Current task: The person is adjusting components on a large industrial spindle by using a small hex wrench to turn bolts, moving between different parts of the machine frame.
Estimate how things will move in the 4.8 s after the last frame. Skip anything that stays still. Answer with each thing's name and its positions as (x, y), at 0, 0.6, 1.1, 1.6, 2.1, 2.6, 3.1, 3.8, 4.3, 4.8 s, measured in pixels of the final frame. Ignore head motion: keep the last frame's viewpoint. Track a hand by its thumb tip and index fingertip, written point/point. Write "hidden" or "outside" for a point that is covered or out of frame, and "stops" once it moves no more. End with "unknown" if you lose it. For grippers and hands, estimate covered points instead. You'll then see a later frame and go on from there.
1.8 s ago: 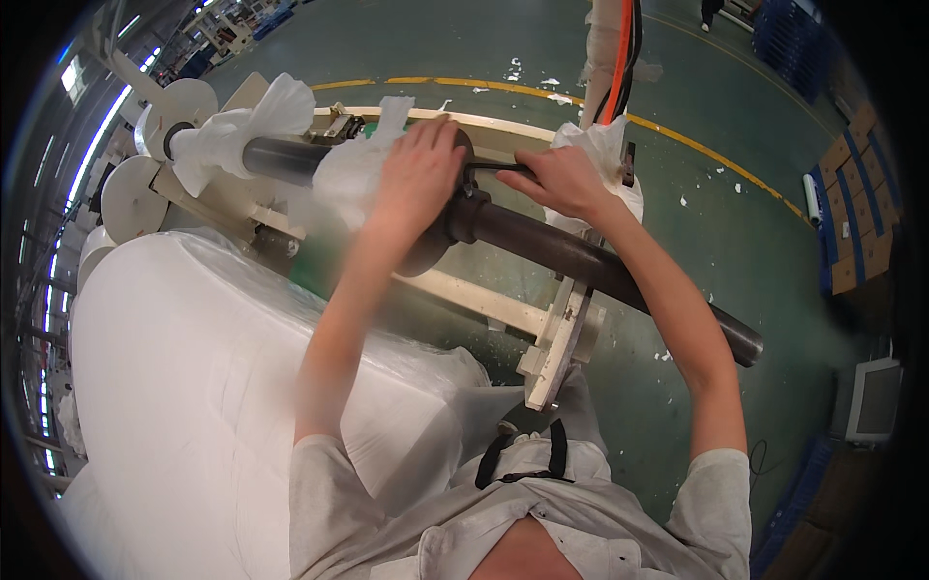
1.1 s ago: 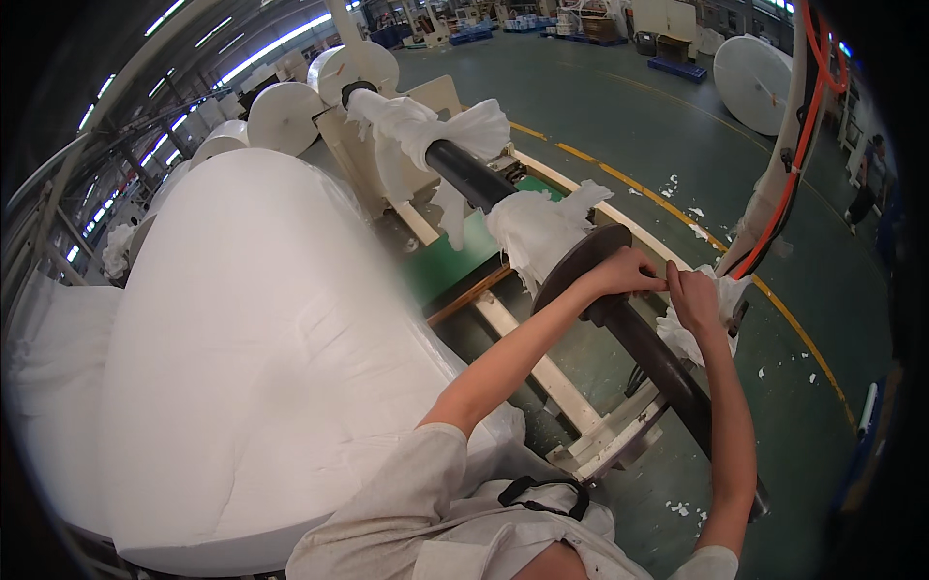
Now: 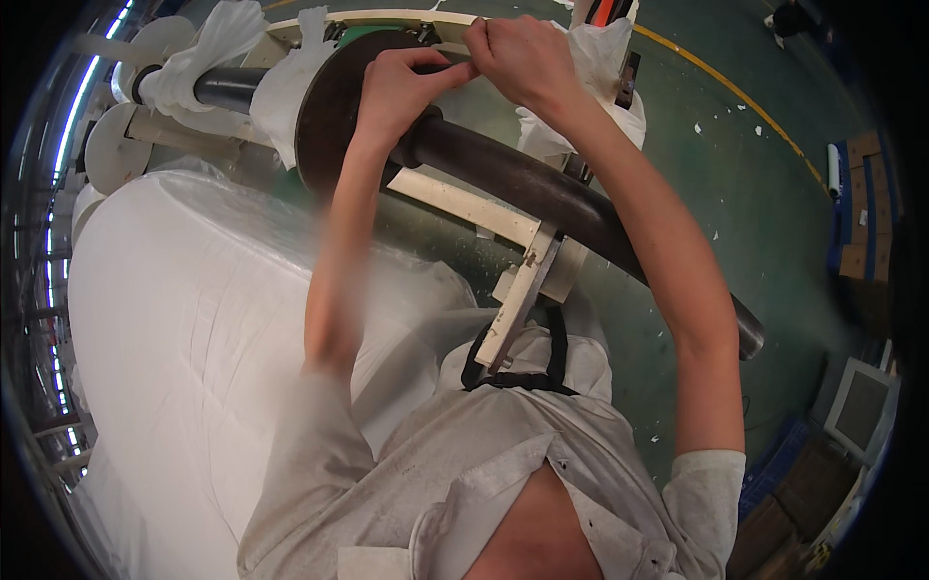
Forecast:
black hex wrench: (459, 61) (451, 59) (452, 48) (454, 55) (478, 69) stops
steel spindle shaft with flange: (380, 128) (380, 128) (380, 128) (380, 128) (380, 128) (368, 130) (376, 124) (403, 121) (399, 123) (372, 127)
left hand: (462, 72)/(451, 77) (463, 67)/(448, 70) (463, 69)/(443, 76) (455, 68)/(446, 78) (458, 66)/(452, 74) (586, 177)/(569, 168) (569, 162)/(543, 172) (563, 169)/(547, 175) (562, 159)/(544, 178) (436, 144)/(434, 140)
right hand: (473, 29)/(489, 52) (462, 24)/(479, 44) (463, 27)/(478, 50) (469, 25)/(482, 56) (580, 188)/(613, 148) (684, 308)/(704, 265) (688, 314)/(711, 279) (693, 325)/(720, 286) (666, 204)/(676, 147) (445, 54)/(445, 56)

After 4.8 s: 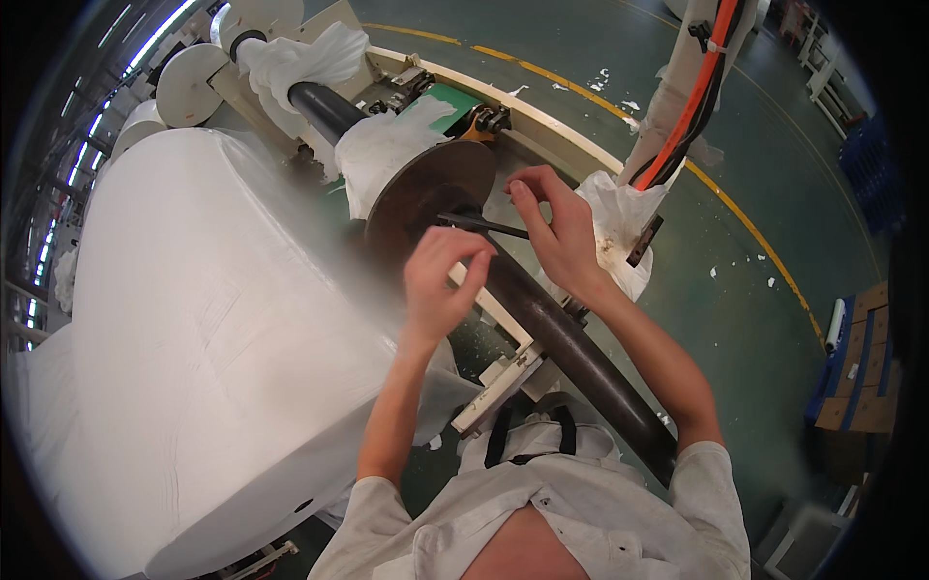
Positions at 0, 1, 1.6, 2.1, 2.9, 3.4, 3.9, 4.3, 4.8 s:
black hex wrench: (488, 226) (510, 203) (516, 200) (511, 195) (495, 211) (484, 199) (480, 202) (507, 199) (514, 183)
steel spindle shaft with flange: (436, 210) (436, 210) (436, 210) (436, 210) (436, 210) (457, 199) (461, 198) (465, 198) (479, 183)
left hand: (484, 253)/(485, 251) (525, 203)/(510, 190) (535, 192)/(517, 185) (529, 190)/(513, 181) (491, 278)/(490, 273) (566, 273)/(563, 266) (564, 273)/(555, 277) (569, 274)/(565, 268) (581, 250)/(570, 251)
right hand: (516, 188)/(516, 185) (535, 138)/(543, 145) (511, 141)/(538, 155) (505, 143)/(530, 157) (526, 197)/(540, 198) (490, 202)/(534, 209) (492, 211)/(533, 220) (509, 207)/(541, 209) (511, 181)/(526, 169)

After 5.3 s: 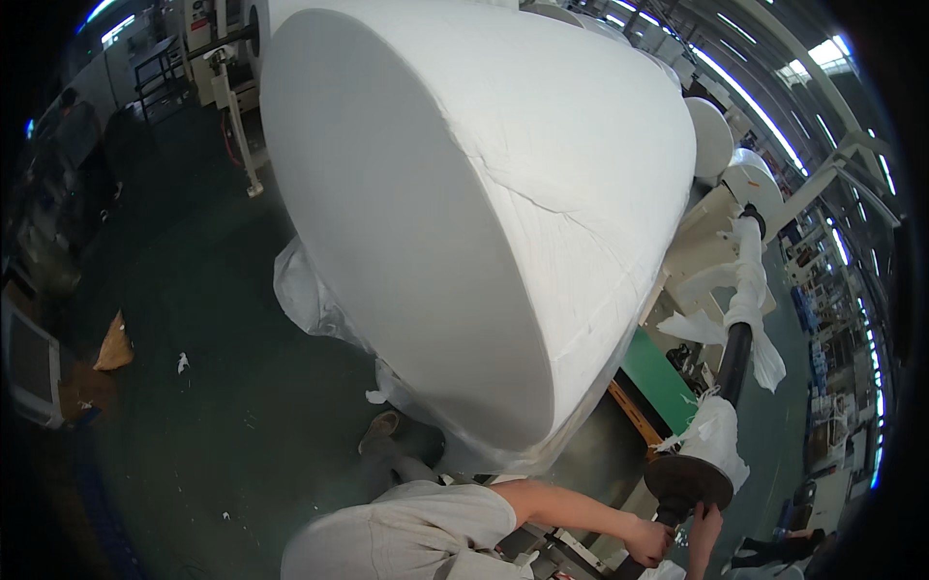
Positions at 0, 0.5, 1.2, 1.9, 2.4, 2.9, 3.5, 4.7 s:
black hex wrench: (707, 507) (729, 496) (739, 505) (719, 505) (722, 500) (724, 502) (717, 515) (701, 527)
steel spindle shaft with flange: (688, 484) (677, 485) (681, 478) (680, 479) (678, 478) (680, 475) (674, 489) (669, 485)
right hand: (702, 503)/(704, 510) (737, 484)/(732, 495) (778, 492)/(762, 514) (759, 490)/(745, 512) (761, 476)/(747, 489) (762, 491)/(744, 505) (748, 514)/(745, 528) (728, 532)/(715, 549)

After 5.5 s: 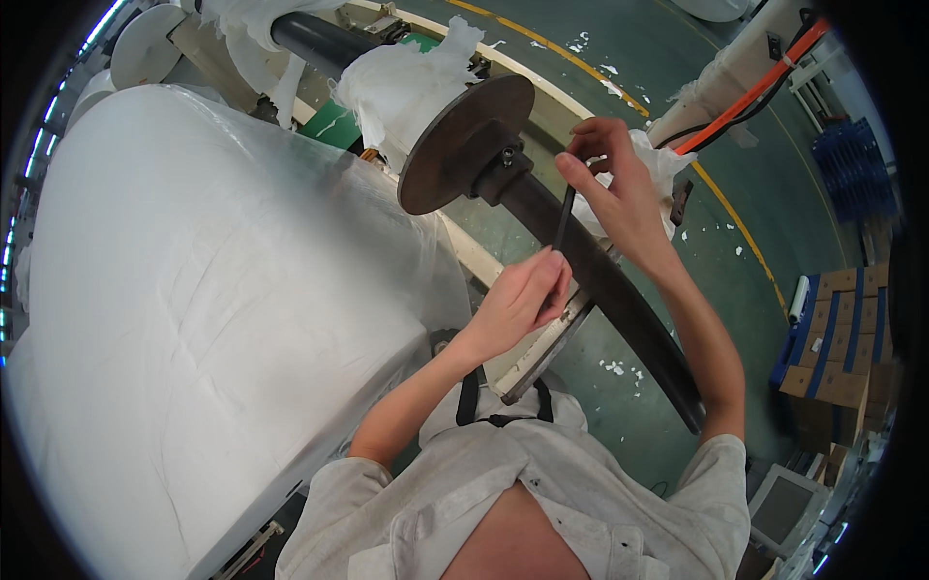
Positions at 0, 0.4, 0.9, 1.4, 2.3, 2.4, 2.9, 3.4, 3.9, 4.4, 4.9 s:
black hex wrench: (565, 217) (574, 216) (555, 149) (548, 157) (537, 161) (531, 157) (524, 150) (548, 138) (568, 120) (546, 126) (548, 133)
steel spindle shaft with flange: (470, 149) (470, 149) (470, 149) (470, 149) (468, 152) (468, 149) (461, 151) (463, 138) (477, 146) (488, 158) (488, 158)
left hand: (557, 256)/(558, 291) (598, 240)/(593, 247) (517, 203)/(525, 210) (483, 181)/(492, 183) (528, 94)/(501, 72) (528, 93)/(510, 66) (507, 82)/(479, 75) (522, 68)/(499, 61) (519, 72)/(489, 60) (564, 106)/(534, 123) (550, 134)/(526, 144)
right hand: (559, 160)/(571, 165) (553, 172)/(549, 185) (572, 149)/(573, 175) (561, 161)/(560, 163) (539, 170)/(551, 169) (540, 163)/(552, 168) (528, 155)/(552, 169) (573, 114)/(580, 149) (594, 116)/(595, 145) (568, 123)/(574, 148) (563, 129)/(577, 156)

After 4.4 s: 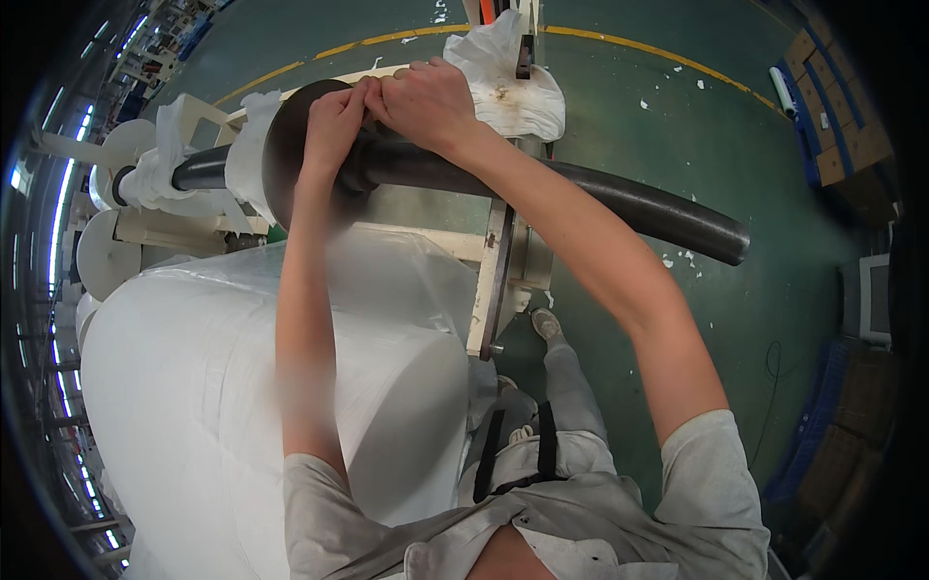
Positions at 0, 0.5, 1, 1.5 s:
black hex wrench: (367, 104) (363, 110) (374, 102) (400, 88)
left hand: (368, 78)/(367, 110) (363, 109)/(359, 131) (391, 111)/(381, 125) (408, 94)/(394, 107)
right hand: (372, 88)/(401, 101) (365, 97)/(406, 105) (368, 57)/(385, 80) (392, 33)/(409, 45)

